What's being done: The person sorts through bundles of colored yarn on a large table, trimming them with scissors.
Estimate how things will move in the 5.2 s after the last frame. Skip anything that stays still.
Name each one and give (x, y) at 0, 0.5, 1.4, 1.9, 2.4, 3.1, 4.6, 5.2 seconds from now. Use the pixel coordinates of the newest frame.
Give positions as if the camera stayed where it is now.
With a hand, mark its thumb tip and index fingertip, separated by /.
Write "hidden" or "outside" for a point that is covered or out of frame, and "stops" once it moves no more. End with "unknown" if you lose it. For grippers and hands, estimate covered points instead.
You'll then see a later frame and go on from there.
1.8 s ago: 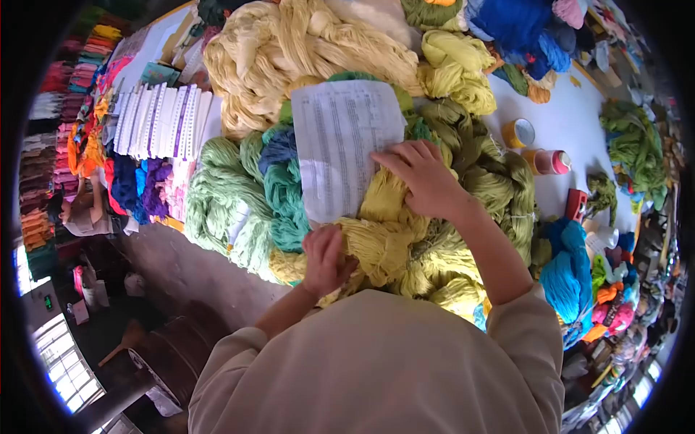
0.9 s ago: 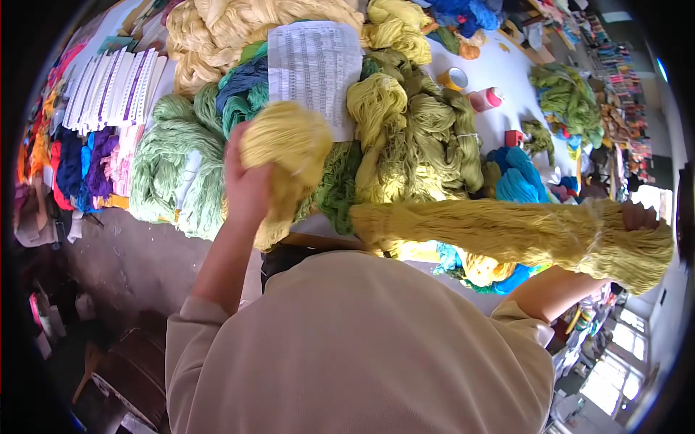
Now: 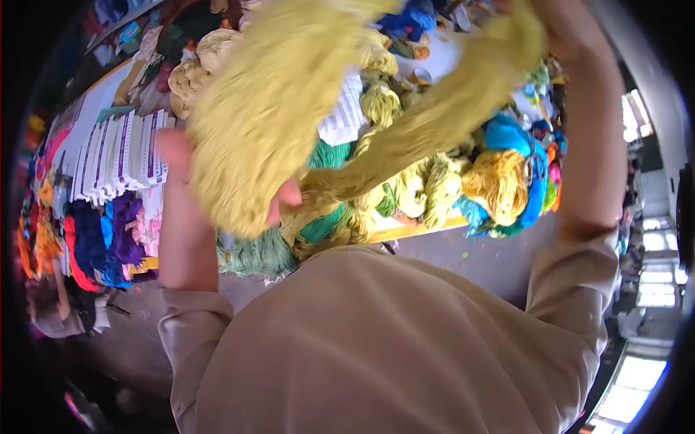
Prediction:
yellow yarn skein: (315, 109) (198, 285) (372, 259) (390, 261) (398, 266) (268, 238) (450, 184) (441, 184)
yellow yarn skein: (342, 222) (339, 199) (398, 272) (423, 245) (415, 159) (403, 182) stops
printed paper sheet: (343, 114) (343, 114) (343, 114) (343, 114) (343, 114) (361, 85) (449, 128) (449, 128)
left hand: (204, 140)/(310, 105) (148, 384)/(85, 282) (401, 267)/(388, 228) (425, 262)/(407, 231) (403, 307)/(347, 250) (308, 230)/(291, 202) (468, 181)/(420, 152) (449, 177)/(408, 156)
right hand: outside (374, 157)/(398, 138) (454, 260)/(441, 241) (493, 217)/(483, 199) (464, 110)/(471, 95) (380, 93)/(378, 80) (453, 183)/(453, 165) (469, 162)/(471, 158)

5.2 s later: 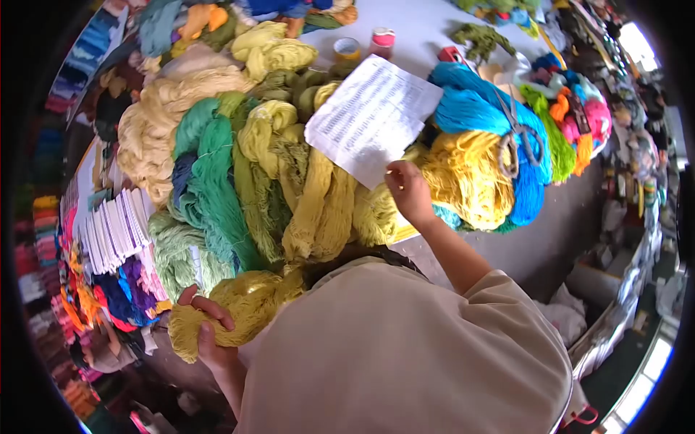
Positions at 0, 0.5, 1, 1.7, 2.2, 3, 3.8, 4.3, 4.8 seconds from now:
yellow yarn skein: (233, 306) (244, 310) (199, 323) (213, 426) outside outside outside outside outside
scissors with wrapped handles: (515, 135) (517, 132) (562, 153) (210, 370) (229, 430) (231, 426) (176, 393) (208, 416) (208, 392)
left hand: (203, 326)/(192, 285) (221, 316)/(212, 287) (190, 329)/(164, 287) (206, 425)/(176, 421) outside outside outside outside outside
right hand: (388, 177)/(392, 168) (510, 147)/(534, 139) (542, 147)/(554, 132) (230, 411)/(198, 393) outside outside (189, 422)/(174, 409) outside/(194, 427) (216, 413)/(194, 409)

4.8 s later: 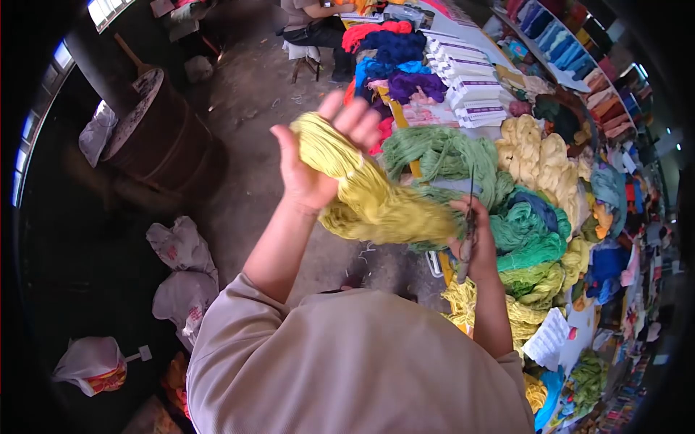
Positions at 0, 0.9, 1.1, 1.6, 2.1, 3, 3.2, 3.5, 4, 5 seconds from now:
yellow yarn skein: (369, 190) (368, 191) (386, 202) (362, 208) (356, 182) (405, 199) (376, 199) (364, 178) (363, 195) (399, 208)
scissors with wrapped handles: (469, 226) (428, 224) (454, 223) (454, 220) (498, 231) (547, 243) (489, 249) (418, 254) (403, 241) (484, 215)
left hand: (272, 128)/(344, 94) (343, 149)/(384, 133) (381, 164)/(401, 132) (364, 123)/(383, 120) (332, 115)/(348, 119) (353, 195)/(344, 140) (279, 152)/(345, 109) (322, 133)/(387, 116) (344, 144)/(399, 141) (386, 180)/(434, 171)
right hand: (455, 230)/(468, 198) (421, 243)/(410, 225) (417, 237)/(440, 199) (414, 223)/(435, 186) (473, 252)/(480, 211) (526, 232)/(547, 211) (472, 252)/(493, 216) (411, 274)/(400, 253) (388, 264)/(388, 241) (454, 217)/(470, 191)

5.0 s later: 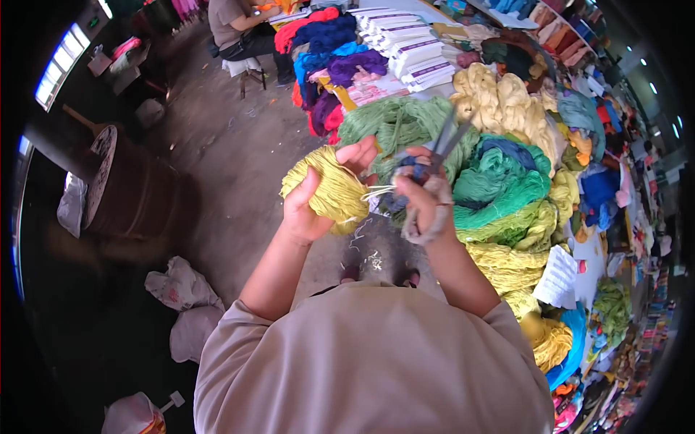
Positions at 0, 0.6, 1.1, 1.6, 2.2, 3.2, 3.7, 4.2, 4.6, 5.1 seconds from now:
yellow yarn skein: (331, 190) (370, 186) (315, 175) (308, 176) (329, 157) (346, 175) (348, 181) (332, 187) (337, 193) (332, 183)
scissors with wrapped handles: (432, 171) (452, 204) (442, 206) (380, 188) (383, 225) (401, 206) (405, 209) (386, 223) (387, 222) (437, 194)
left hand: (307, 167)/(359, 142) (423, 234)/(438, 152) (218, 170)/(279, 99) (265, 146)/(335, 117) (308, 106)/(309, 98) (337, 179)/(348, 184) (336, 176)/(349, 185) (326, 180)/(339, 191) (323, 174)/(336, 188) (371, 180)/(373, 170)
right hand: (399, 182)/(411, 151) (412, 225)/(434, 161) (424, 208)/(437, 162) (362, 180)/(374, 145) (381, 215)/(354, 221) (373, 225)/(362, 225) (373, 225)/(363, 240) (367, 229)/(355, 243) (372, 228)/(360, 245) (418, 209)/(406, 177)

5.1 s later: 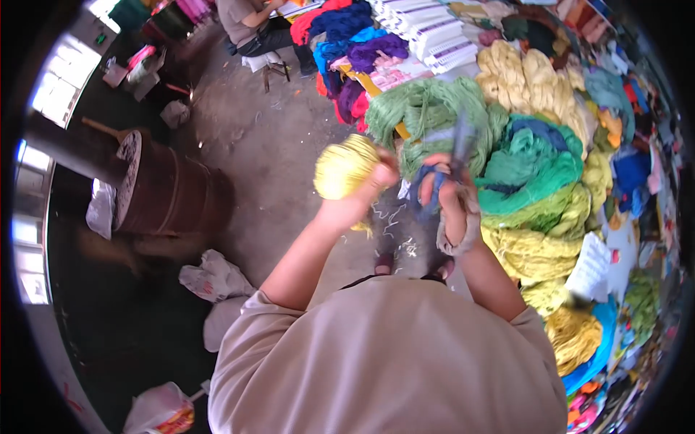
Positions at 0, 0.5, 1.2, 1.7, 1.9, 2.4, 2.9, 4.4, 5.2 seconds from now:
yellow yarn skein: (347, 171) (401, 183) (416, 182) (432, 157) (438, 165) (417, 191) (429, 195) (493, 108) (493, 108)
scissors with wrapped handles: (454, 179) (508, 172) (582, 225) (534, 206) (475, 174) (558, 235) (573, 234) stops
left hand: (388, 166)/(392, 155) (381, 197)/(376, 160) (304, 185)/(318, 130) (438, 127)/(458, 107) (458, 135)/(478, 124) (386, 141)/(396, 146) (465, 184)/(462, 196) (492, 128)/(498, 108) (544, 253)/(549, 236)
right hand: (439, 196)/(427, 162) (465, 225)/(473, 160) (567, 230)/(574, 207) (525, 204)/(533, 183) (478, 180)/(494, 151) (569, 220)/(564, 214) (503, 215)/(509, 168) (573, 245)/(586, 248) (573, 250)/(582, 244)

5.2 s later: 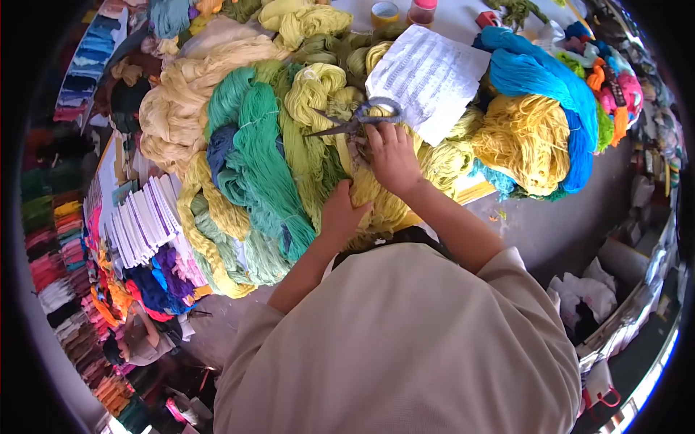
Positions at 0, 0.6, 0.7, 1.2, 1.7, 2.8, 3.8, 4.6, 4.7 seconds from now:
yellow yarn skein: (386, 201) (376, 197) (375, 197) (381, 171) (389, 160) (388, 137) (454, 294) (321, 214) (287, 216)
printed paper sheet: (427, 82) (427, 82) (427, 82) (427, 82) (427, 82) (284, 87) (278, 98) stops
scissors with wrapped handles: (356, 123) (367, 127) (370, 136) (456, 192) (570, 98) (572, 114) stops
left hand: (370, 204)/(350, 184) (348, 207)/(338, 185) (345, 207)/(336, 185) (350, 205)/(343, 189) (355, 186)/(348, 173) (254, 118)/(235, 113) (348, 273)/(355, 251) (199, 245)/(211, 248) (177, 268)/(186, 268)
right hand: (378, 151)/(373, 128) (376, 146)/(376, 123) (379, 156)/(378, 130) (449, 188)/(463, 158) (570, 114)/(583, 98) (410, 113)/(437, 87) (562, 335)/(573, 314) (467, 224)/(452, 218) (439, 211)/(422, 208)

